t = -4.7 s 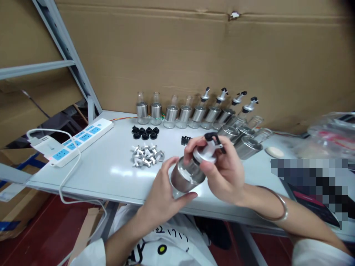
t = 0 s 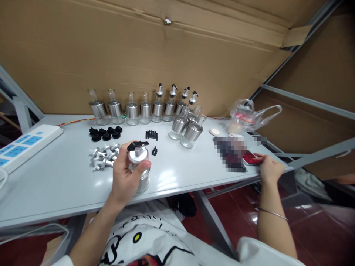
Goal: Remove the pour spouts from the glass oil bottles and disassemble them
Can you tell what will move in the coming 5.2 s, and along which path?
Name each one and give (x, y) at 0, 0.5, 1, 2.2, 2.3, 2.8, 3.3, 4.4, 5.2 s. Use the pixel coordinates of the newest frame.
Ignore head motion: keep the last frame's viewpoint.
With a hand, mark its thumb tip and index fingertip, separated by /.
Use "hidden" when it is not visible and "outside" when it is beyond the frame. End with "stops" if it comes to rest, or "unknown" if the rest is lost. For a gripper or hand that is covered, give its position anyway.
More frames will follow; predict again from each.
glass oil bottle with steel sleeve: (142, 177) (143, 177) (144, 176) (140, 164) (143, 164) (170, 107) (173, 116) (165, 118) (165, 118)
silver pour spout body: (138, 154) (137, 153) (138, 152) (144, 145) (149, 143) (179, 85) (182, 98) (140, 170) (140, 172)
black spout lever: (141, 143) (139, 142) (140, 142) (146, 143) (151, 141) hidden hidden (144, 166) (143, 167)
small black spout cap: (131, 147) (127, 146) (125, 146) hidden hidden hidden hidden (138, 162) (138, 164)
left hand: (144, 160)/(141, 149) (144, 159)/(141, 149) (145, 158)/(143, 146) (153, 170)/(129, 148) (152, 171)/(130, 148) (149, 170)/(134, 150) (149, 171)/(139, 152) (148, 169)/(141, 159) (147, 170)/(142, 163)
right hand: (264, 160)/(255, 160) (268, 156)/(254, 156) (254, 154)/(254, 148) (135, 162)/(140, 145) (136, 155)/(141, 145) (171, 88)/(176, 83) (174, 105)/(176, 100) unknown

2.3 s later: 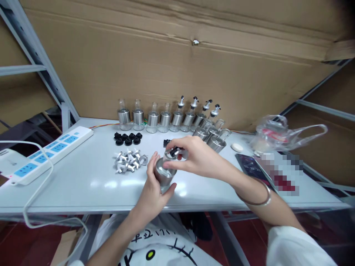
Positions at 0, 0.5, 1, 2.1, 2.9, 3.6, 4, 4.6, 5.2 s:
glass oil bottle with steel sleeve: (164, 174) (191, 118) (192, 127) (191, 130) stops
silver pour spout body: (173, 154) (204, 99) (203, 110) (161, 179) (160, 181) (158, 176) (158, 179) (157, 173) (163, 181)
black spout lever: (175, 151) hidden hidden (164, 176) (163, 176) (161, 172) (163, 175) (162, 170) (170, 162)
small black spout cap: hidden hidden hidden (158, 171) (159, 173) (158, 170) (158, 169) (157, 164) (165, 171)
left hand: (172, 182)/(154, 156) (169, 181)/(157, 159) (169, 182)/(162, 161) (168, 179)/(162, 168) (167, 181)/(162, 172) (162, 175)/(161, 167) (165, 180)/(159, 166) (164, 175)/(154, 165) (167, 184)/(160, 183)
right hand: (162, 164)/(166, 154) (195, 100)/(200, 96) (195, 116)/(197, 112) unknown

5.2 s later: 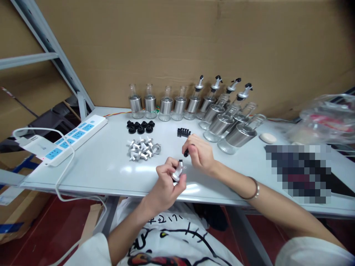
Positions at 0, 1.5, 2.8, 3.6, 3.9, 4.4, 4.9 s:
silver pour spout body: (177, 172) (172, 162) (181, 166) (175, 164) stops
small black spout cap: (181, 161) (172, 149) (186, 157) (189, 147) stops
left hand: (182, 174)/(174, 173) (173, 170)/(172, 167) (182, 173)/(185, 174) (179, 169)/(179, 167) stops
right hand: (192, 146)/(183, 154) (181, 154)/(170, 149) (182, 148)/(192, 160) (193, 145)/(193, 147) stops

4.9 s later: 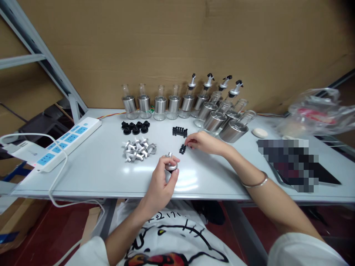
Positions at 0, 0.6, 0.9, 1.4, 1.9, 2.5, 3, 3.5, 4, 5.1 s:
silver pour spout body: (171, 163) (169, 164) (169, 164) (174, 164) (177, 164) (175, 166) (173, 169) (168, 166) hidden (112, 146)
black ribbed spout stopper: (171, 170) (168, 172) (167, 171) (174, 163) (171, 168) (172, 159) (180, 163) (176, 164) (192, 152) (138, 126)
left hand: (175, 170)/(174, 168) (173, 172)/(168, 165) (173, 172)/(164, 165) (171, 166)/(177, 165) (170, 174)/(171, 163) (169, 165)/(169, 158) (178, 173)/(170, 170) (161, 163)/(161, 173) unknown
right hand: (189, 143)/(185, 147) (184, 138)/(178, 137) (175, 165)/(169, 158) (172, 170)/(174, 163) (174, 173)/(172, 164) (173, 167)/(171, 159) (174, 157)/(185, 168) (172, 164)/(176, 170) (186, 156)/(183, 155) (136, 133)/(130, 126)

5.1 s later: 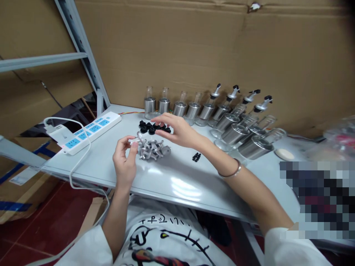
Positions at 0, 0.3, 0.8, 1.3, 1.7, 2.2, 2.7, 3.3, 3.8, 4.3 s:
silver pour spout body: (134, 141) (149, 145) hidden hidden hidden hidden hidden hidden hidden hidden
glass oil bottle with steel sleeve: (248, 120) (248, 120) (248, 120) (248, 120) (248, 120) (248, 120) (248, 120) (248, 120) (248, 120) (301, 109)
silver pour spout with black cap and stopper: (263, 103) (263, 103) (263, 103) (263, 103) (263, 103) (263, 103) (263, 103) (263, 103) (263, 103) outside
left hand: (136, 142)/(134, 139) (150, 147)/(149, 142) (154, 149)/(159, 147) (158, 159)/(150, 136) (160, 163)/(148, 136) (156, 163)/(150, 140) (155, 159)/(147, 139) (138, 143)/(121, 126) (132, 140)/(126, 129) (133, 140)/(128, 130)
right hand: (157, 132)/(152, 125) (151, 149)/(148, 144) (156, 149)/(153, 150) (173, 138)/(170, 138) (164, 143)/(164, 134) (150, 162)/(149, 137) (150, 163)/(154, 132) (227, 92)/(257, 52) (283, 95)/(257, 104) (318, 91)/(337, 70)

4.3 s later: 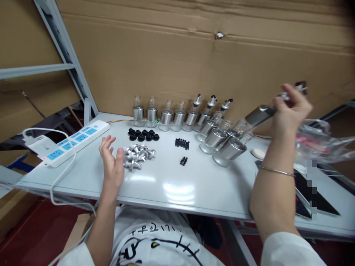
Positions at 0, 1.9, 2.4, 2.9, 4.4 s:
glass oil bottle with steel sleeve: (258, 117) hidden (176, 181) (177, 183) (177, 180)
silver pour spout with black cap and stopper: (291, 92) hidden (188, 155) (194, 157) hidden
left hand: (121, 148)/(116, 138) (141, 160)/(134, 146) (184, 194)/(176, 173) (183, 198)/(174, 180) (187, 196)/(178, 173)

